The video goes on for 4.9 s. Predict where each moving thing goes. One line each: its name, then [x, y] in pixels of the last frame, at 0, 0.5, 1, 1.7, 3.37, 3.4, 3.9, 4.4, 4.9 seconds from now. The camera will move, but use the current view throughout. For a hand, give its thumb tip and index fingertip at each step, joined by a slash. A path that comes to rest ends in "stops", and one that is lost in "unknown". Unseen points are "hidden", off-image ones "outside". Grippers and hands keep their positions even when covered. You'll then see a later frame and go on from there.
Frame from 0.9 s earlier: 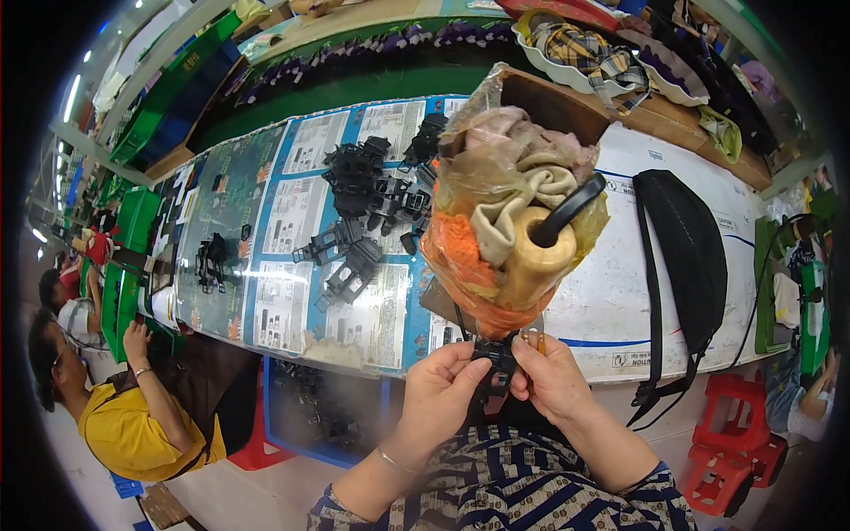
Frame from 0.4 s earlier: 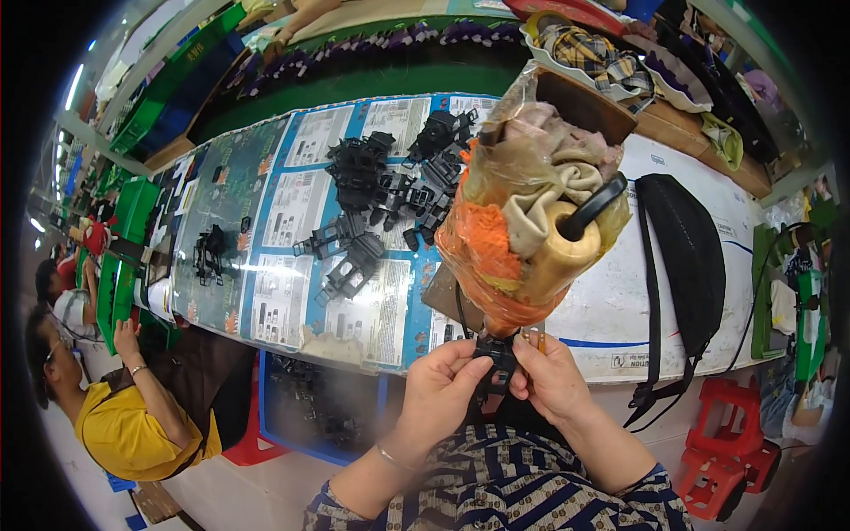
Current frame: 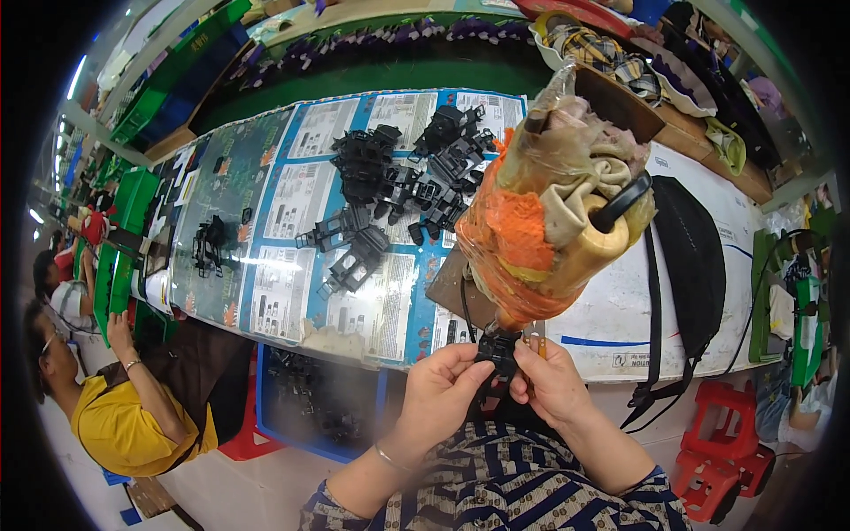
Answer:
black plastic toy part: [498, 358] [487, 354] [471, 344] [468, 340] [470, 339] [470, 339] [472, 341] [470, 342] [469, 371]
orange-handled snips: [535, 341] [528, 342] [518, 340] [517, 339] [519, 342] [519, 342] [520, 342] [521, 343] [518, 362]
left hand: [488, 366]/[495, 353] [474, 362]/[480, 354] [462, 353]/[463, 349] [460, 354]/[458, 351] [462, 357]/[459, 351] [462, 357]/[459, 351] [463, 359]/[461, 352] [462, 360]/[461, 353] [457, 384]/[456, 378]
right hand: [518, 343]/[509, 358] [515, 345]/[503, 352] [499, 348]/[485, 339] [495, 346]/[482, 335] [496, 346]/[483, 336] [496, 346]/[483, 336] [498, 349]/[489, 345] [497, 352]/[494, 349] [497, 375]/[484, 365]

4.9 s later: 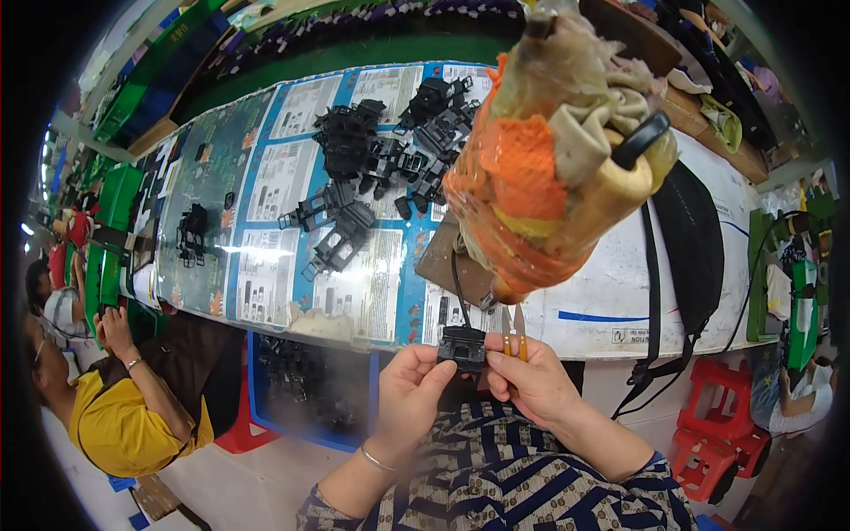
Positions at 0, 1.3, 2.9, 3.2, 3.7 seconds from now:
black plastic toy part: [464, 349] [465, 411] [454, 399] [464, 405] [475, 409]
orange-handled snips: [514, 339] [504, 415] [536, 378] [523, 386] [521, 383]
left hand: [451, 364]/[450, 357] [480, 436]/[460, 405] [424, 385]/[479, 396] [435, 391]/[489, 401] [455, 405]/[486, 397]
right hand: [492, 353]/[478, 343] [509, 409]/[504, 401] [516, 391]/[506, 387] [497, 404]/[493, 394] [501, 400]/[496, 396]

